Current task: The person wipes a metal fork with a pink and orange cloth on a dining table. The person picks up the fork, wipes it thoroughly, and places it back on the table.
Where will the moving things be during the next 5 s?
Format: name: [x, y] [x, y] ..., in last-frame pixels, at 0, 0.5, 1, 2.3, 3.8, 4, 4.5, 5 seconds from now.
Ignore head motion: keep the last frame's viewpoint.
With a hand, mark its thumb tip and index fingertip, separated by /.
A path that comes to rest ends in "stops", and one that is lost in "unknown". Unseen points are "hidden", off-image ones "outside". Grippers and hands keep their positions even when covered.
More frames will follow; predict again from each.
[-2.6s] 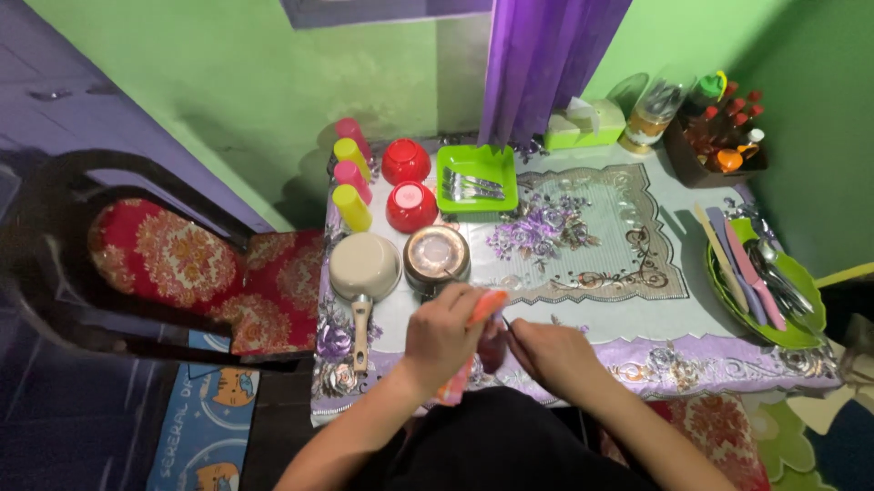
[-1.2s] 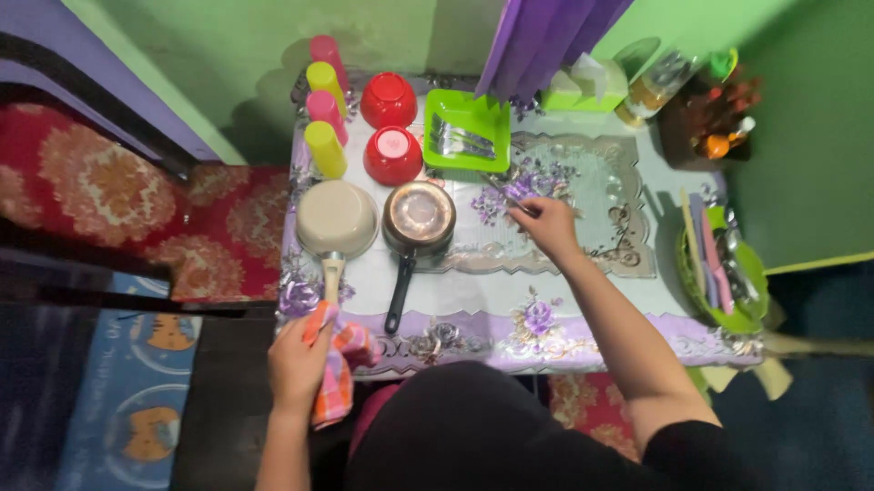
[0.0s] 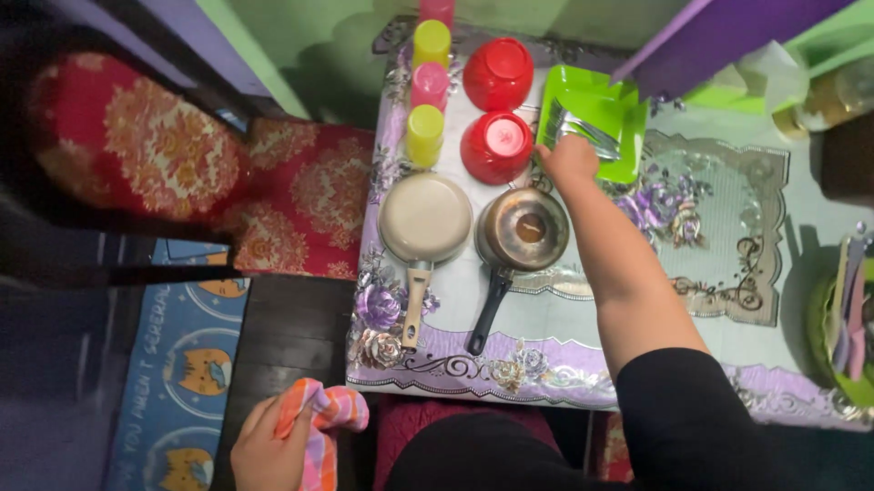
pink and orange checked cloth: [321, 426] [392, 408] [576, 369] [662, 286] [704, 428] [702, 433] [707, 440] [723, 430]
metal fork: hidden hidden hidden hidden [699, 422] [693, 420] [704, 420] [700, 401]
left hand: [304, 410]/[296, 391] [378, 379]/[375, 347] [589, 339]/[606, 314] [690, 278]/[712, 268] [728, 413]/[758, 401] [736, 432]/[761, 418] [734, 402]/[755, 388] [784, 482]/[814, 487]
right hand: [534, 147]/[566, 149] [612, 260]/[607, 259] [750, 357]/[747, 351] [849, 324]/[862, 328] [696, 442]/[692, 420] [689, 444]/[686, 419] [703, 449]/[697, 424] [703, 454]/[710, 433]

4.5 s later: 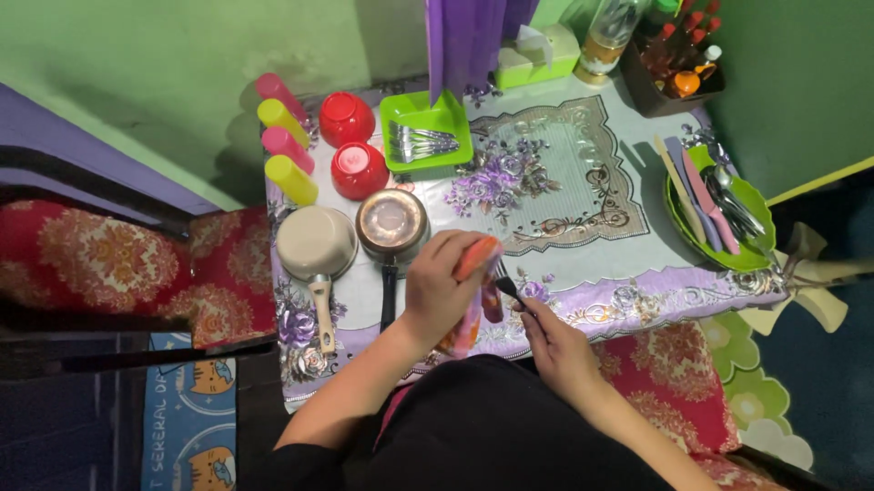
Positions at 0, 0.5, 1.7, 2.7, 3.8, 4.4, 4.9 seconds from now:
pink and orange checked cloth: [475, 293] [468, 276] [468, 342] [468, 334] [427, 296] [445, 297] [453, 304]
metal fork: [516, 296] [513, 283] [506, 310] [494, 283] [527, 263] [502, 260] [489, 261]
left hand: [488, 258]/[486, 239] [529, 300]/[536, 291] [499, 288]/[505, 263] [447, 277]/[462, 300] [416, 290]/[412, 260] [470, 318]/[463, 294] [389, 272]/[409, 277]
right hand: [521, 318]/[514, 301] [530, 324]/[528, 306] [512, 326]/[505, 309] [513, 298]/[515, 301] [525, 293]/[523, 304] [499, 310]/[507, 307] [489, 327]/[482, 309]

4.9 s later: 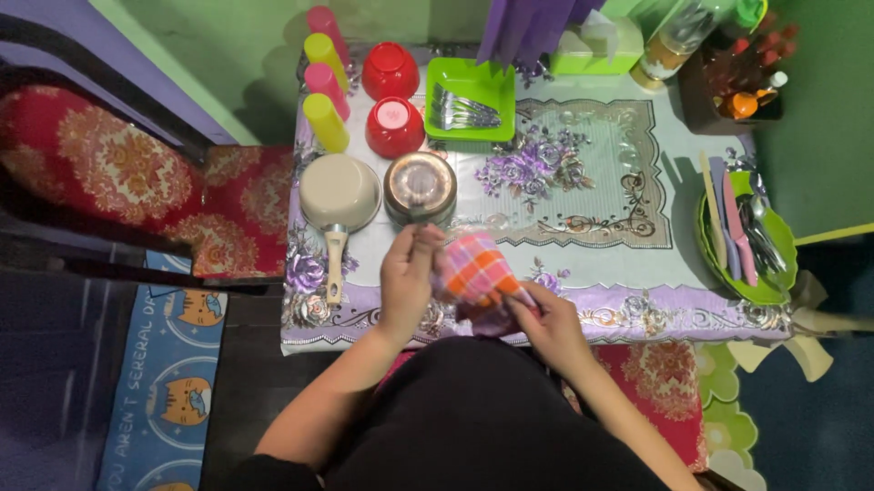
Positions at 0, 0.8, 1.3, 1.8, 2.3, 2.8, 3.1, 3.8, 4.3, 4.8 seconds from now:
pink and orange checked cloth: [478, 276] [504, 292] [510, 277] [518, 286] [548, 280] [553, 274] [531, 277] [532, 272] [527, 277] [545, 270]
metal fork: [520, 240] [499, 238] [508, 245] [517, 253] [518, 279] [520, 270] [514, 274] [503, 281] [506, 275] [509, 269]
left hand: [422, 232]/[440, 241] [482, 273]/[497, 267] [491, 282]/[497, 284] [492, 288]/[498, 297] [508, 294]/[511, 305] [507, 313]/[501, 299] [509, 311]/[499, 299] [500, 308]/[489, 293] [512, 310]/[500, 298] [497, 314]/[483, 301]
right hand: [507, 305]/[503, 287] [487, 348]/[482, 300] [512, 289]/[514, 259] [499, 306]/[498, 281] [530, 287]/[536, 261] [534, 286]/[540, 257] [516, 299]/[523, 273] [514, 296]/[518, 271] [510, 299]/[507, 281] [539, 266]/[538, 248]

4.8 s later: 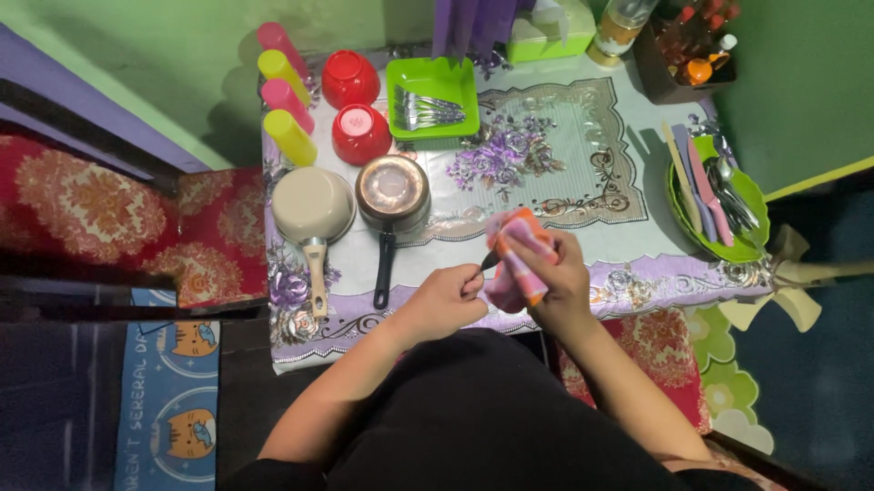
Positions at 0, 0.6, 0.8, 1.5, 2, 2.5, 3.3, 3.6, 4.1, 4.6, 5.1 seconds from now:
pink and orange checked cloth: [519, 259] [493, 272] [500, 266] [495, 258] [485, 283] [516, 263] [498, 254] [497, 252] [497, 266] [487, 271] [531, 251]
metal fork: [486, 263] [474, 262] [469, 261] [466, 270] [484, 241] [472, 247] [472, 256] [462, 255] [467, 246] [484, 268] [497, 286]
left hand: [480, 309]/[463, 297] [473, 306]/[457, 300] [468, 302]/[450, 294] [469, 305]/[453, 297] [475, 302]/[462, 298] [450, 273]/[460, 286] [466, 279]/[464, 286] [454, 279]/[452, 293] [459, 270]/[474, 271] [476, 285]/[479, 302] [414, 317]/[418, 321]
right hand: [514, 256]/[509, 239] [484, 293]/[477, 267] [490, 272]/[487, 249] [501, 261]/[494, 232] [477, 310]/[466, 278] [522, 263]/[523, 233] [488, 268]/[484, 239] [492, 262]/[489, 228] [505, 254]/[507, 220] [490, 248]/[502, 220] [530, 226]/[542, 206]

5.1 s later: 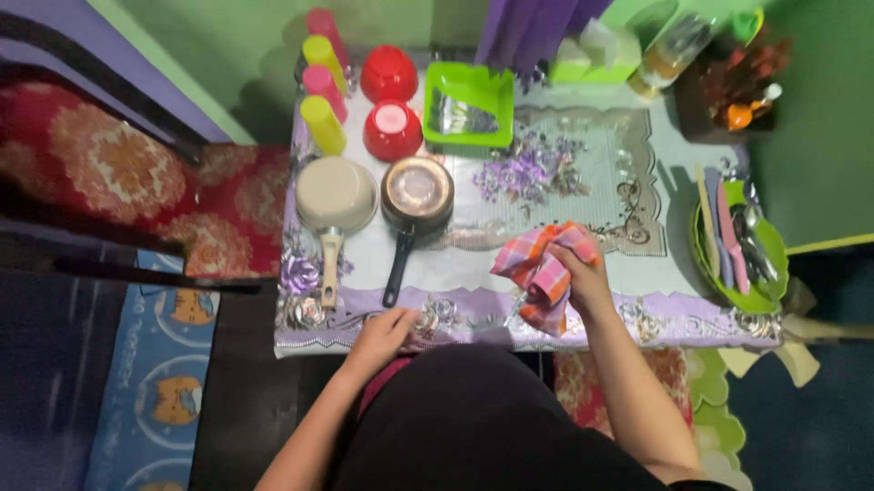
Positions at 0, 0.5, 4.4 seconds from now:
pink and orange checked cloth: [545, 270] [529, 283] [526, 248]
metal fork: [504, 298] [511, 313] [506, 278]
left hand: [418, 317]/[421, 321] [343, 456]/[337, 466] [398, 404]/[391, 404]
right hand: [548, 245]/[562, 227] [530, 263]/[536, 247] [531, 229]/[538, 218]

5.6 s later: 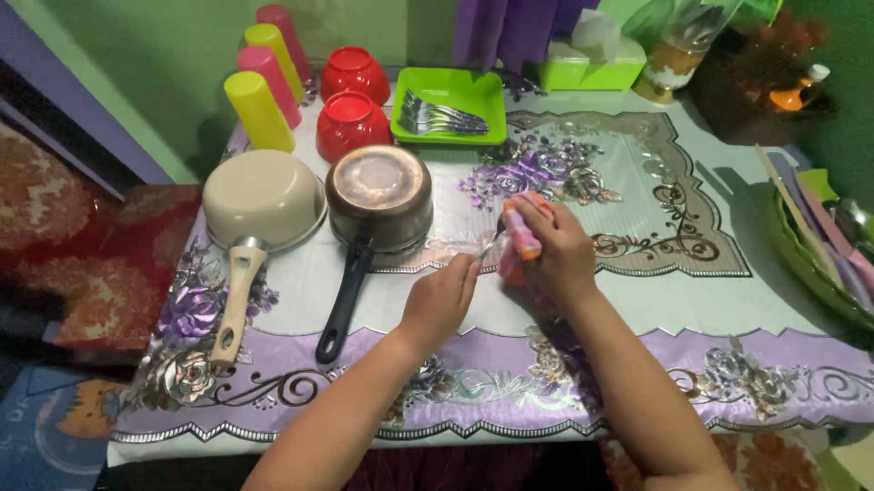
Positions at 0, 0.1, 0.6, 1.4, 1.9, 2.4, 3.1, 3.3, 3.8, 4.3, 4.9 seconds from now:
pink and orange checked cloth: [522, 237] [514, 242] [524, 245] [515, 266] [511, 263] [509, 276] [512, 277] [523, 271] [521, 277] [511, 281] [519, 279]
right hand: [518, 230]/[515, 200] [508, 244]/[506, 210] [516, 240]/[519, 205] [513, 256]/[507, 216] [518, 265]/[502, 217] [509, 275]/[491, 227] [498, 270]/[493, 233] [516, 251]/[514, 213] [514, 260]/[511, 230] [497, 272]/[494, 230] [512, 260]/[510, 223]

